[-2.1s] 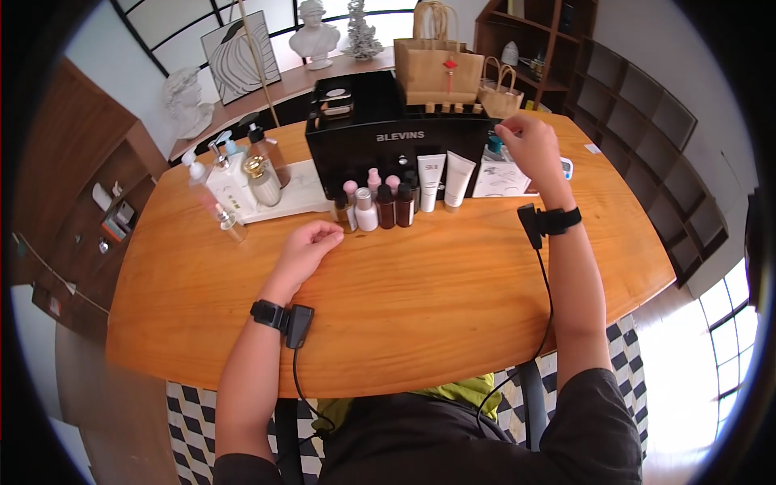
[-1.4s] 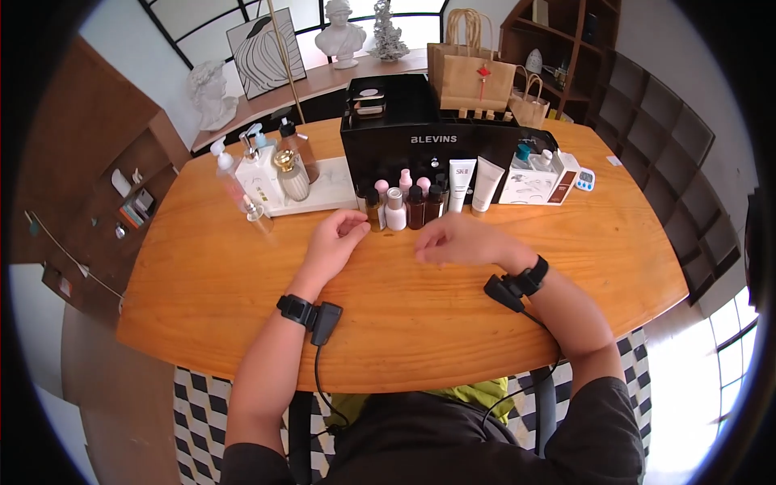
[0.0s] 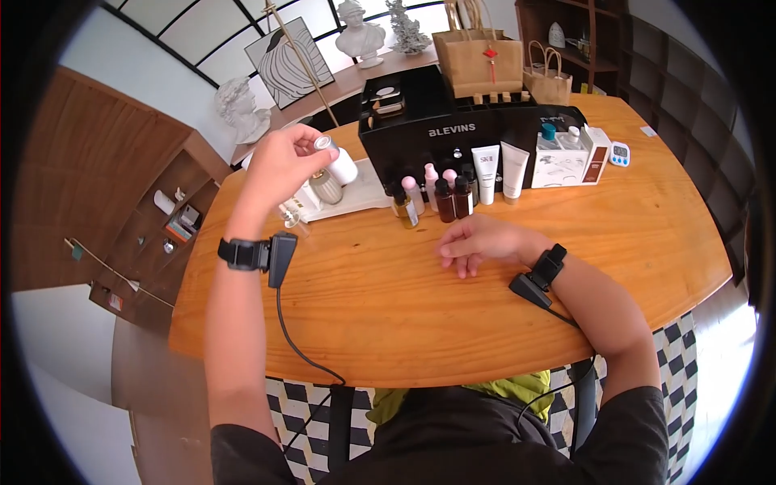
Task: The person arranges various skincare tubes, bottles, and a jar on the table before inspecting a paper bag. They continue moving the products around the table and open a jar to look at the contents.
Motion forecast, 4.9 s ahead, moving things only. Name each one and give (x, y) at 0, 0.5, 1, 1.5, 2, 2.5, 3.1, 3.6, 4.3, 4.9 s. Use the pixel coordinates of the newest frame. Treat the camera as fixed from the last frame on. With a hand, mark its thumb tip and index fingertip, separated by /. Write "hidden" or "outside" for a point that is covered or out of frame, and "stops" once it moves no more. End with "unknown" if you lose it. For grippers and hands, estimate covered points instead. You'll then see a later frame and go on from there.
white bottle with silver cap: (338, 162) (351, 155) (359, 162) (354, 163) stops
yellow bottle with black cap: (405, 209) (405, 209) (405, 209) (405, 209) (405, 209) (405, 209) (406, 208) (409, 217) (441, 234) (442, 236)
brown bottle with white label: (395, 201) (395, 201) (395, 201) (395, 201) (395, 201) (395, 201) (394, 195) (396, 206) (432, 216) (433, 220)
left hand: (336, 154)/(327, 146) (354, 148)/(340, 136) (360, 154)/(351, 140) (350, 155)/(342, 142) (350, 148)/(348, 132) (409, 211)/(388, 174) (418, 213)/(391, 180) (421, 224)/(394, 187) (457, 244)/(435, 194) (414, 201)/(406, 179)
right hand: (443, 252)/(441, 259) (443, 249)/(440, 253) (442, 248)/(440, 254) (442, 250)/(440, 255) (444, 251)/(443, 259) (444, 250)/(443, 257) (444, 251)/(442, 258) (445, 251)/(443, 257) (473, 245)/(472, 254) (472, 243)/(467, 249)

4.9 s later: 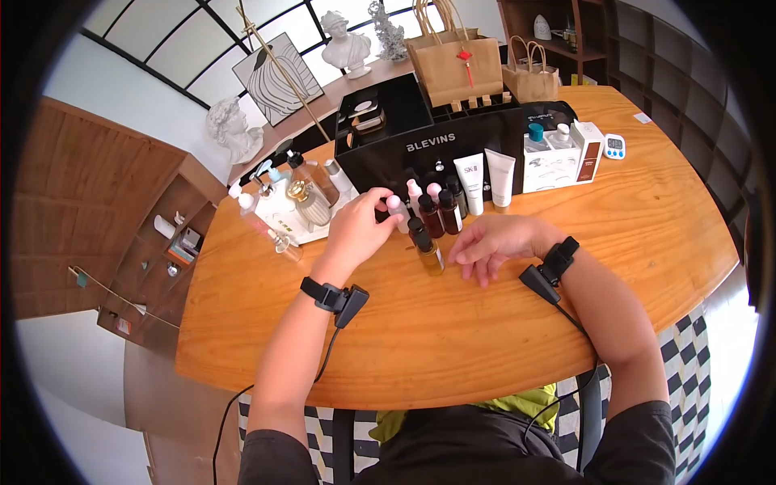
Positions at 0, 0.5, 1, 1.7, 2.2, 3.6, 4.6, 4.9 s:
small bottle with round pink cap: (398, 213) (353, 219) hidden hidden hidden (333, 159) stops
left hand: (399, 219)/(389, 197) (351, 216)/(338, 211) (349, 158)/(342, 156) (346, 155)/(342, 157) (343, 164)/(342, 160) (389, 193)/(384, 192) (340, 156)/(340, 154) (339, 157)/(338, 156)
right hand: (459, 261)/(456, 266) (455, 255)/(454, 261) (457, 256)/(450, 261) (464, 245)/(455, 257) stops

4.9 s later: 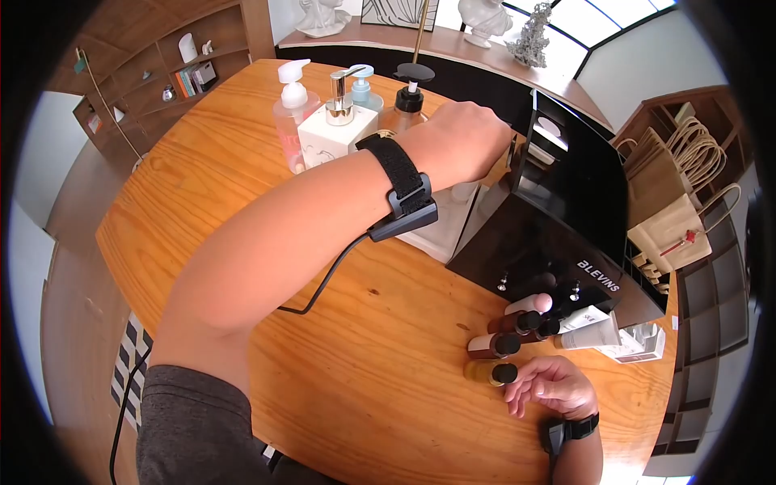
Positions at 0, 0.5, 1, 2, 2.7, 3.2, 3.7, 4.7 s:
left hand: (474, 153)/(473, 150) (483, 227)/(486, 210) (555, 310)/(547, 301) (554, 299)/(544, 290) (452, 155)/(441, 151) (461, 167)/(453, 162) (448, 163)/(444, 157) (444, 162)/(442, 155)

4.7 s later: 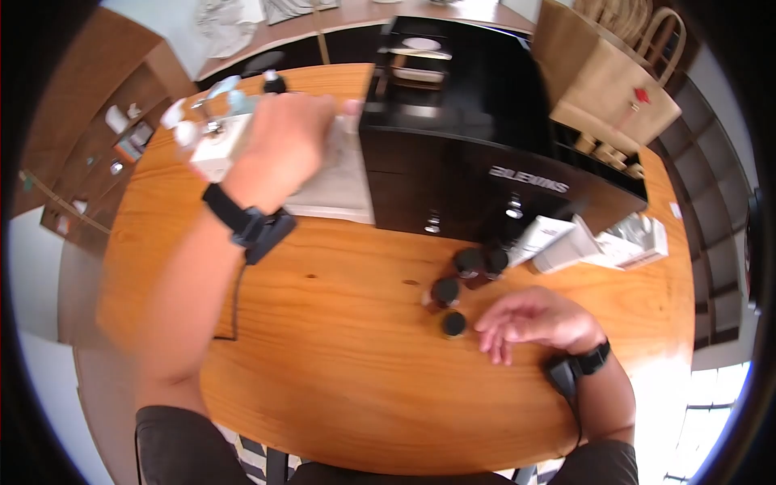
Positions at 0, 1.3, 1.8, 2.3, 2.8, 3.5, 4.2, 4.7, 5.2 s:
brown bottle with white label: (440, 293) (442, 295) (394, 269) (322, 181) (328, 180) (318, 182) (335, 161) (341, 146) (340, 149)
left hand: (323, 129)/(319, 123) (426, 314)/(463, 283) (390, 286)/(404, 253) (314, 184)/(319, 160) (329, 171)/(320, 138) (290, 157)/(311, 150) (324, 144)/(312, 135) (337, 119)/(330, 116) (336, 118)/(331, 109)

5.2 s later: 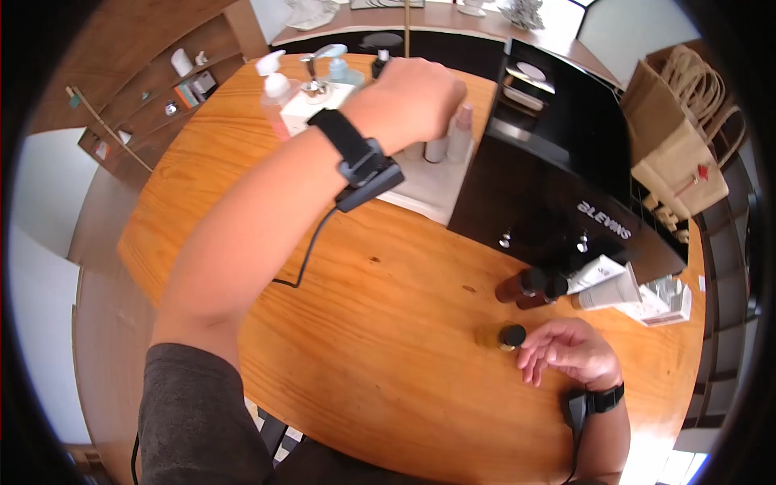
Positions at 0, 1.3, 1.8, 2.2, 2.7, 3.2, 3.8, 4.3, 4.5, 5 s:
yellow bottle with black cap: (502, 336) (426, 170) (451, 169) (454, 161) hidden hidden (456, 154) stops
brown bottle with black cap: (519, 286) (519, 286) (519, 286) (519, 286) (519, 286) (519, 286) (497, 281) (413, 144) (409, 145) (414, 151)
left hand: (441, 116)/(437, 106) (415, 161)/(417, 148) (454, 137)/(455, 131) (452, 140)/(457, 129) (448, 144)/(464, 127) (458, 197)/(448, 192) (512, 289)/(513, 269) (415, 140)/(408, 128) (409, 136)/(404, 121) (409, 139)/(411, 119)

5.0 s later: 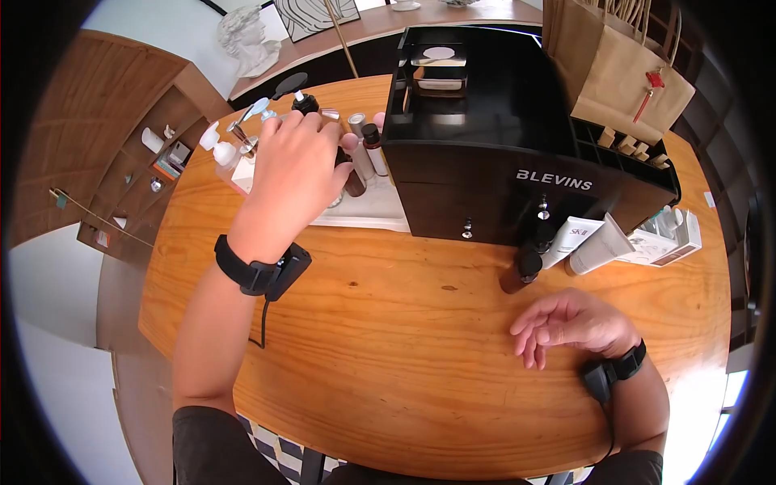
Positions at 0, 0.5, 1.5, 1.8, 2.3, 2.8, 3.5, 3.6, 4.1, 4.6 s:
brown bottle with white label: (520, 272) (520, 272) (524, 270) (495, 275) (355, 186) (368, 173) (370, 167) (363, 174) stops
left hand: (341, 167)/(336, 148) (355, 170)/(348, 143) (527, 281)/(538, 251) (488, 281)/(505, 257) (328, 191)/(342, 171) (350, 161)/(352, 150) (361, 167)/(359, 124) (363, 165)/(360, 142) (539, 269)/(556, 233) (547, 252)/(541, 236)

